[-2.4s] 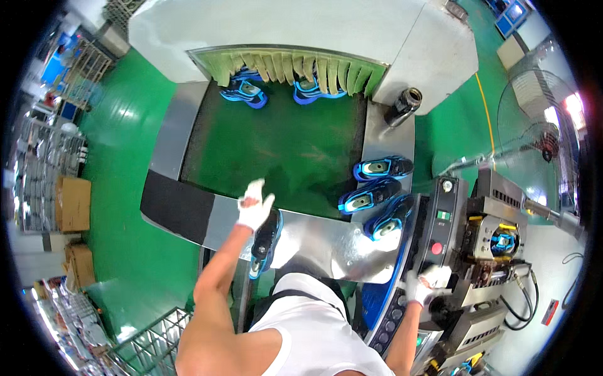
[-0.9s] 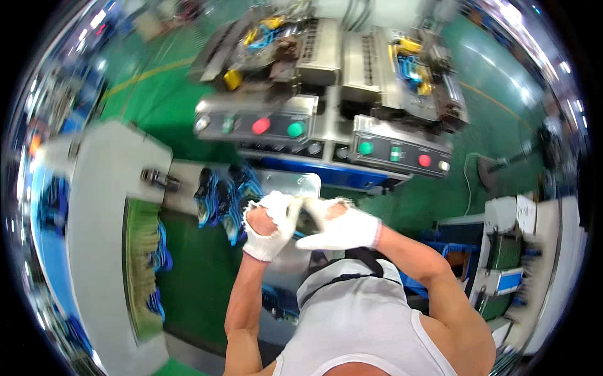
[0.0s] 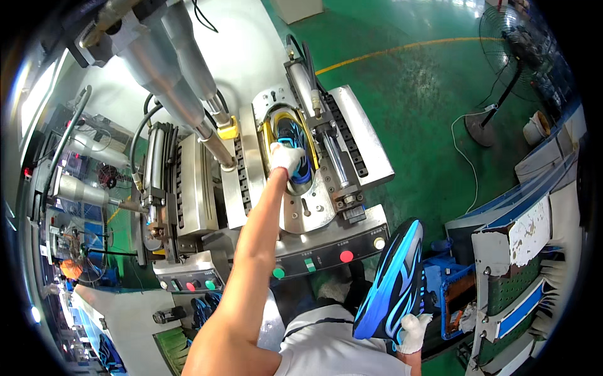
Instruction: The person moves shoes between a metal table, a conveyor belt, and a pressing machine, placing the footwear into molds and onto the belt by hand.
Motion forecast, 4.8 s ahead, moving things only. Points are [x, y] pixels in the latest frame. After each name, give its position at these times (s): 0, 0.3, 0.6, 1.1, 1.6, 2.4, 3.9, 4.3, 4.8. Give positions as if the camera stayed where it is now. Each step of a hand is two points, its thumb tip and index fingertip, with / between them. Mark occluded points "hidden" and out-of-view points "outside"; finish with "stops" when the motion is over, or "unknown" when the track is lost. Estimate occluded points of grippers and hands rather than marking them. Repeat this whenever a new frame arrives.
black and blue sneaker: outside outside outside outside outside [268, 339] hidden hidden hidden
black and blue sneaker: [292, 150] [278, 158] [258, 285] [264, 331] [263, 335] [287, 342] hidden hidden hidden
black and blue sneaker: [394, 282] [370, 245] [285, 149] [299, 151] [295, 136] stops
black and blue sneaker: [194, 351] [194, 351] [194, 351] [194, 351] [194, 351] [194, 351] [194, 351] [198, 350] [228, 346]
left hand: [308, 149]/[294, 149] [277, 169]/[274, 168] [252, 310]/[245, 288] [276, 329]/[265, 337] outside [276, 355]/[258, 341] [216, 343]/[216, 342] [184, 355]/[181, 355] [225, 351]/[220, 352]
right hand: [406, 313]/[418, 293] [385, 271]/[392, 261] [302, 143]/[314, 137] [296, 144]/[308, 133] [300, 285]/[279, 258] [308, 346]/[313, 344] [374, 293]/[376, 277] [372, 291]/[375, 277] [321, 297]/[322, 281]

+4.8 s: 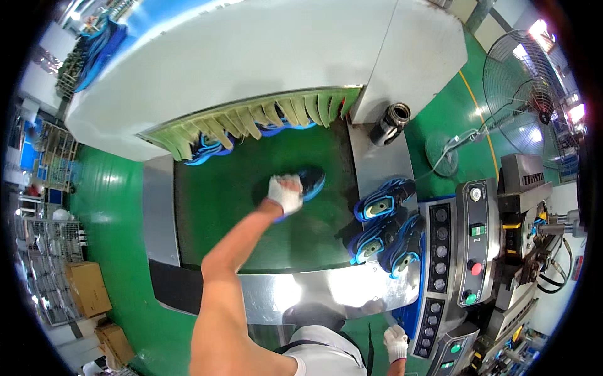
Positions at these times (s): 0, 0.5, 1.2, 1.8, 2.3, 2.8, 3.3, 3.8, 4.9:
black and blue sneaker: [300, 190] [376, 300] [497, 336] [486, 338] [485, 335] [522, 219] [509, 214] [536, 235] [536, 235]
black and blue sneaker: [538, 224] [538, 224] [538, 224] [538, 224] [533, 233] [437, 284] [367, 295] [361, 308] [391, 374]
black and blue sneaker: [375, 239] [375, 239] [375, 239] [375, 239] [375, 239] [375, 239] [375, 239] [375, 239] [375, 327]
left hand: [298, 197]/[292, 183] [363, 327]/[372, 290] [488, 293]/[500, 278] [511, 230]/[525, 219] [529, 223]/[537, 205] [402, 297]/[412, 278] [349, 307]/[346, 294] [362, 311]/[359, 289] [351, 332]/[350, 312]
right hand: [386, 333]/[395, 326] [395, 316]/[384, 308] [477, 368]/[491, 342] [474, 364]/[476, 346] [472, 359]/[472, 353] [524, 218]/[524, 215] [511, 200]/[510, 199] [435, 284]/[455, 270] [364, 370]/[373, 363]

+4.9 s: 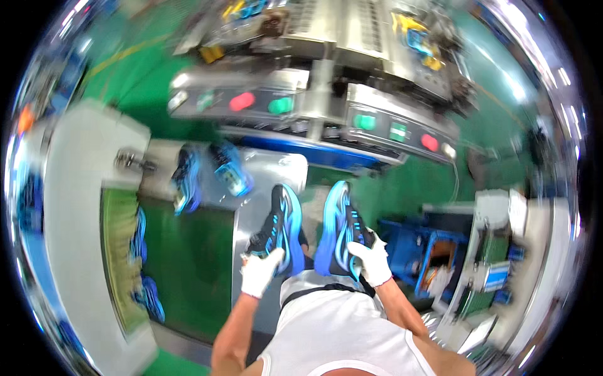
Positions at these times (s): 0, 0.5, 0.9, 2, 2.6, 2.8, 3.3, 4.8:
black and blue sneaker: [417, 41] [417, 41] [417, 41] [417, 41] [417, 41] [417, 41] [417, 41] [273, 194]
black and blue sneaker: [341, 231] [504, 291] [494, 286] hidden hidden hidden [513, 266] [513, 266]
black and blue sneaker: [280, 230] [489, 235] [502, 242] hidden hidden hidden [516, 248] [516, 248]
black and blue sneaker: [149, 298] hidden hidden [149, 303] [199, 281] [220, 235] [457, 150] [393, 46]
left hand: [283, 253]/[269, 244] [471, 250]/[472, 223] [505, 258]/[507, 240] [152, 304]/[148, 315] [214, 275]/[208, 271] [266, 232]/[256, 219] [410, 60]/[394, 42] [289, 211]/[265, 205]
right hand: [349, 247]/[355, 228] [482, 297]/[484, 301] [496, 282]/[499, 290] [399, 212]/[398, 201] [236, 272]/[212, 257] [268, 238]/[256, 220] [447, 186]/[445, 178] [386, 61]/[401, 43]

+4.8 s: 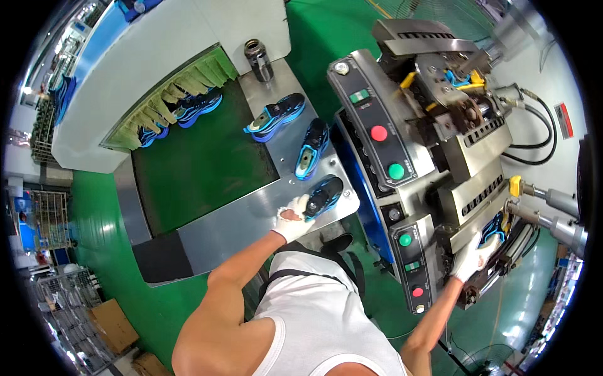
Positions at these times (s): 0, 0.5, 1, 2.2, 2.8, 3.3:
black and blue sneaker: [320, 199] [321, 209] [329, 212] outside hidden hidden
black and blue sneaker: [275, 117] [275, 117] [270, 137] outside hidden hidden
black and blue sneaker: [493, 231] [505, 249] stops
left hand: [313, 221]/[307, 198] [289, 119]/[276, 95] [270, 144]/[253, 134] outside [276, 177]/[270, 174] [212, 106]/[208, 103]
right hand: [478, 231]/[498, 234] [325, 226]/[359, 221] [325, 223]/[337, 223] outside [350, 306]/[365, 306] [354, 311]/[369, 312]

